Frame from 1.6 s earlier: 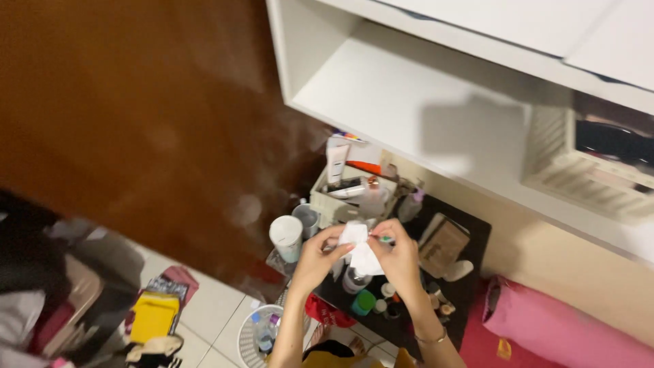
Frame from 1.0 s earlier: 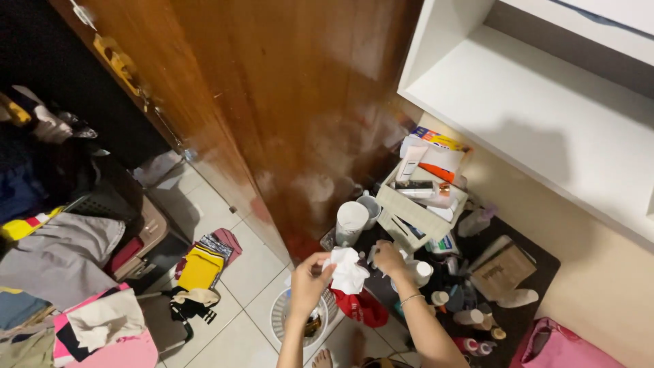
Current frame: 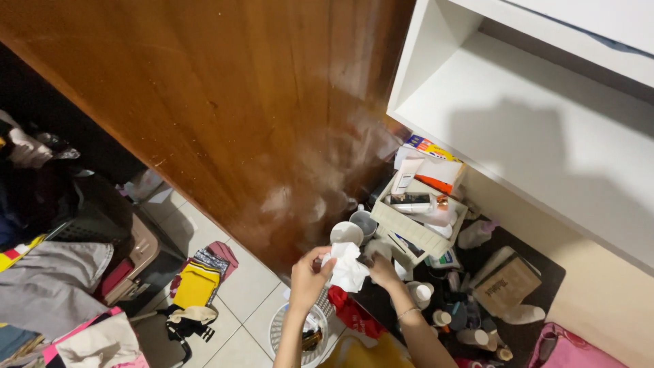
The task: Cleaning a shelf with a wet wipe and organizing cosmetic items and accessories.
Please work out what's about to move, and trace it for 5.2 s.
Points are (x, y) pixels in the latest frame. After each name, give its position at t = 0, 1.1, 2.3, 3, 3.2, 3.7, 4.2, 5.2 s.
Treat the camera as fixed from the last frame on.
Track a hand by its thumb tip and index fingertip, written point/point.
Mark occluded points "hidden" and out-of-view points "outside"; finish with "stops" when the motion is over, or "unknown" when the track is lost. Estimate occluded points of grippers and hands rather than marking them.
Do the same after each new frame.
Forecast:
white wet wipe: (345, 267) (302, 313) (305, 338) hidden hidden hidden hidden hidden
cream crate with sunglasses, pink case and compact: outside outside outside outside outside outside outside (604, 253)
left hand: (333, 260)/(332, 250) (296, 317)/(292, 311) (298, 338)/(288, 331) (322, 345)/(317, 333) (351, 322)/(348, 313) (567, 315)/(548, 310) outside (640, 275)/(634, 231)
right hand: (363, 260)/(367, 259) (312, 327)/(314, 309) (328, 343)/(323, 330) (357, 366)/(356, 351) outside/(392, 350) outside outside (638, 347)/outside

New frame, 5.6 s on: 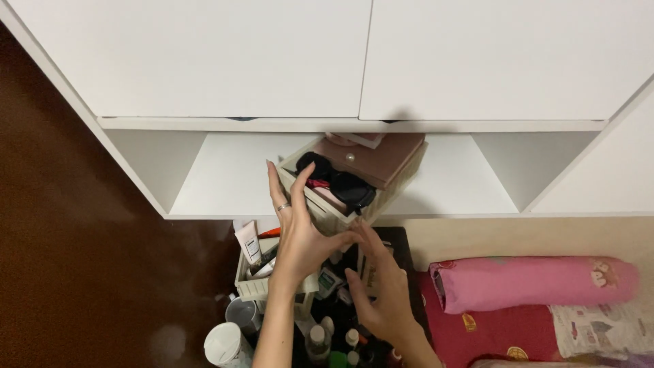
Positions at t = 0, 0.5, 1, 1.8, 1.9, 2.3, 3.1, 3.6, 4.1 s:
cream crate with sunglasses, pink case and compact: (353, 182) (334, 185) (329, 183) (330, 187) (330, 189) (326, 193) (328, 193) (325, 193) (331, 190)
red box on a clear flat case: (358, 140) (355, 140) (339, 135) (336, 137) (335, 139) (331, 147) (330, 151) stops
left hand: (364, 239)/(311, 162) (340, 219)/(300, 186) (321, 216)/(286, 179) (320, 136)/(310, 128) (315, 141)/(309, 133) (312, 157)/(304, 141) (336, 217)/(302, 151) (323, 239)/(272, 141) (341, 204)/(299, 148)
right hand: (352, 267)/(368, 223) (371, 129)/(388, 114) (363, 116)/(376, 115) (363, 127)/(367, 123) (362, 126)/(369, 127) (359, 141)/(375, 126) (336, 176)/(370, 142) (332, 181)/(363, 139) (332, 183)/(369, 129)

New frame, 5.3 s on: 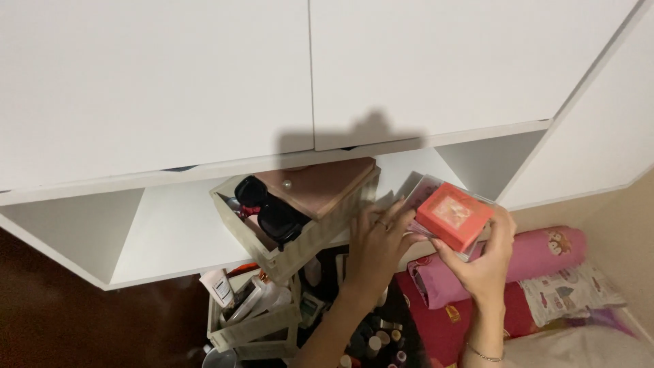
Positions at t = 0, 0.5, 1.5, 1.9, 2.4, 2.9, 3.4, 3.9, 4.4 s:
cream crate with sunglasses, pink case and compact: (296, 213) (296, 213) (304, 208) (317, 215) (330, 225) (339, 253) (340, 302) (346, 367) (380, 355)
red box on a clear flat case: (450, 215) (436, 208) (433, 186) stops
left hand: (424, 240)/(410, 211) (419, 222)/(405, 202) (289, 273)/(201, 188) (338, 303)/(217, 239) (264, 302)/(232, 261) (224, 330)/(254, 273) outside/(242, 351) outside outside
right hand: (434, 240)/(476, 207) (418, 230)/(469, 205) (380, 262)/(418, 227) (337, 304)/(380, 248) (331, 312)/(356, 280) (349, 358)/(377, 318) outside outside outside

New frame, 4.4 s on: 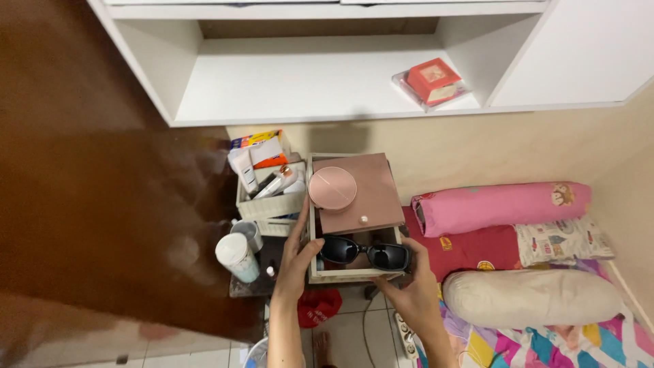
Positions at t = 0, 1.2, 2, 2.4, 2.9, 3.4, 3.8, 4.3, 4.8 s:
cream crate with sunglasses, pink case and compact: (357, 220) (364, 166) (362, 168) (359, 167) (356, 173) (355, 168) (355, 162) (351, 153) (327, 136)
left hand: (320, 242)/(307, 199) (340, 182)/(331, 161) (338, 182)/(334, 170) (338, 178)/(334, 164) (335, 183)/(332, 170) (336, 187)/(332, 176) (339, 184)/(330, 175) (331, 181)/(323, 166) (277, 194)/(264, 182)
right hand: (375, 278)/(402, 239) (386, 186)/(385, 176) (380, 180)/(382, 173) (380, 180)/(379, 172) (379, 186)/(380, 177) (370, 185)/(379, 178) (369, 183)/(377, 179) (374, 178)/(388, 170) (303, 190)/(301, 175)

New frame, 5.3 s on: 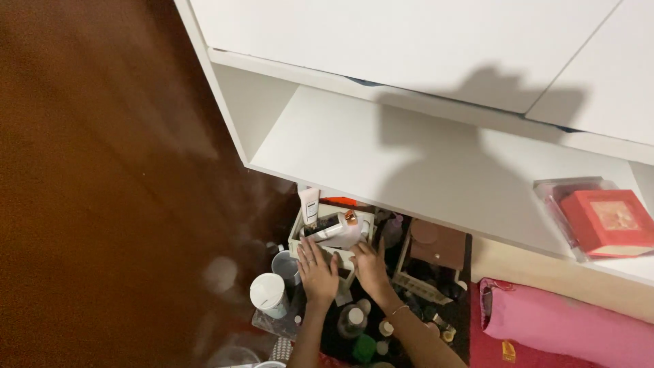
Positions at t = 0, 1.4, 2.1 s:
cream crate with cosmetic tubes and bottles: (332, 233) (354, 239) (372, 265)
left hand: (335, 254)/(310, 237) (317, 247)/(312, 248) (341, 264)/(336, 266)
right hand: (352, 259)/(352, 252) (377, 285)/(378, 278) (438, 287)/(442, 281)

